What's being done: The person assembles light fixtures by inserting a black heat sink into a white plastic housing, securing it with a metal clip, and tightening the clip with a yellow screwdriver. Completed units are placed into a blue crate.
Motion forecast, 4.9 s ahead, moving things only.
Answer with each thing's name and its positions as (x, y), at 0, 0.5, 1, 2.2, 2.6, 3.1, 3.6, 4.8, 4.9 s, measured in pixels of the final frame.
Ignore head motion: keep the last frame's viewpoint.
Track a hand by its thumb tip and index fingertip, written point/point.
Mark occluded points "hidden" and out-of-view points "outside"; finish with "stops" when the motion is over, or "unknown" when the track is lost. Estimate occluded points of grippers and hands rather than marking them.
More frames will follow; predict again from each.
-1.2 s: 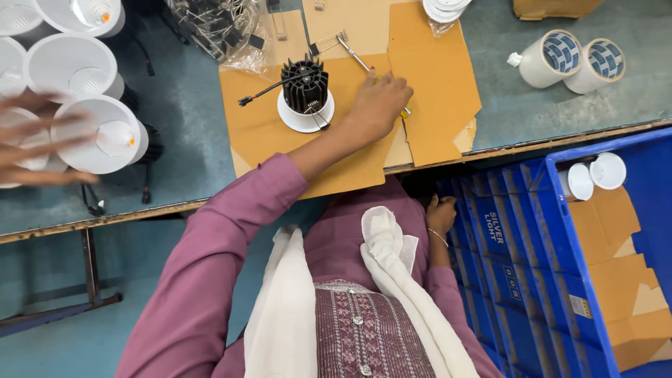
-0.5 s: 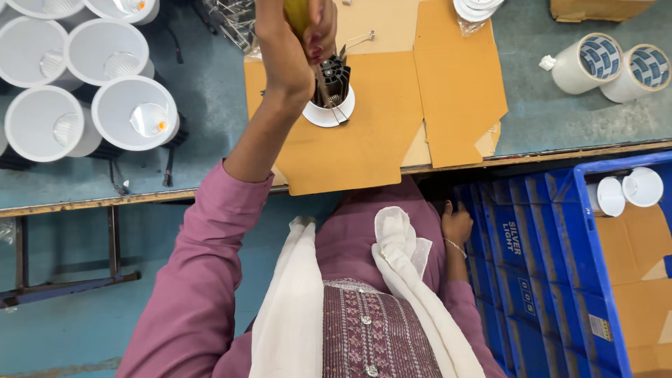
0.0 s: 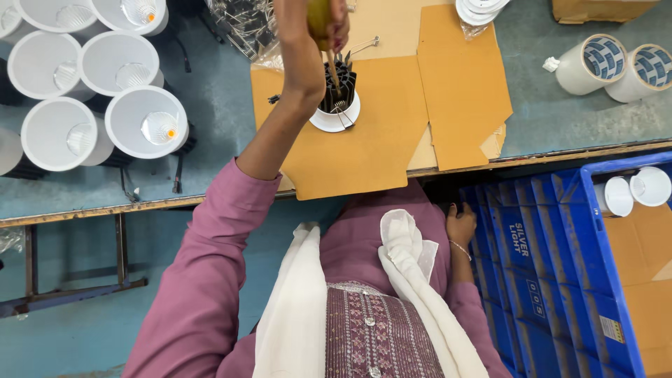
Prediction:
yellow screwdriver: (324, 37) (340, 44) (367, 45) hidden hidden hidden hidden (347, 87) (304, 113)
white light fixture with black heat sink: (336, 97) (336, 97) (336, 97) (352, 131) (354, 131) (343, 132) (337, 130) (352, 128) (347, 122)
left hand: outside/(327, 18) (323, 3)/(351, 42) (357, 15)/(364, 58) (352, 45)/(357, 89) (360, 73)/(358, 112) (371, 81)/(360, 118) (392, 53)/(380, 95) (347, 62)/(366, 80) (311, 123)/(319, 122)
right hand: (451, 200)/(467, 196) (453, 199)/(467, 199) (450, 200)/(458, 201) (356, 146)/(359, 154) (354, 151)/(357, 154) (354, 157)/(358, 153) (352, 149)/(354, 153) (326, 136)/(363, 99) (337, 140)/(362, 96)

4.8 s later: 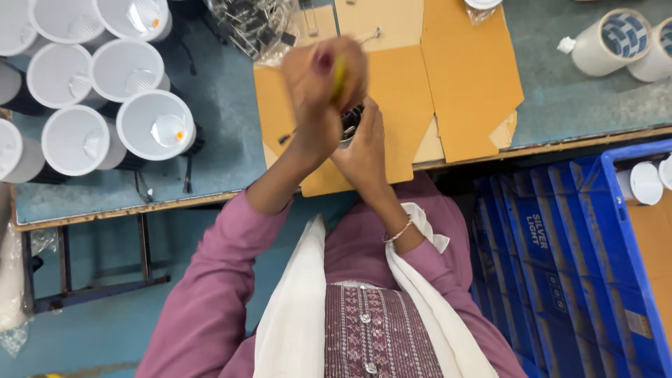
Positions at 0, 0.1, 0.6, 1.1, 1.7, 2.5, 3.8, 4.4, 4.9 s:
yellow screwdriver: (338, 80) (295, 108) (272, 115) (279, 123) stops
white light fixture with black heat sink: (349, 121) (344, 115) (353, 113) (353, 113) (353, 113) (353, 113) (372, 94) (370, 94) (379, 109)
metal spring clip with black tip: (365, 39) (365, 39) (372, 36) (308, 147) (290, 245) (319, 212) (405, 164) (390, 165) (363, 144)
left hand: (327, 53)/(353, 71) (290, 117)/(306, 116) (320, 135)/(304, 132) (325, 148)/(326, 119) (354, 174)/(355, 169) (366, 157)/(368, 153) (388, 96)/(386, 57) (368, 110)/(396, 80) (367, 135)/(372, 100)
right hand: (324, 131)/(359, 91) (336, 134)/(359, 88) (370, 32)/(378, 39) (375, 124)/(378, 122) (365, 172)/(362, 165) (381, 153)/(381, 151) (438, 158)/(424, 155) (421, 158)/(406, 162) (397, 134)/(388, 141)

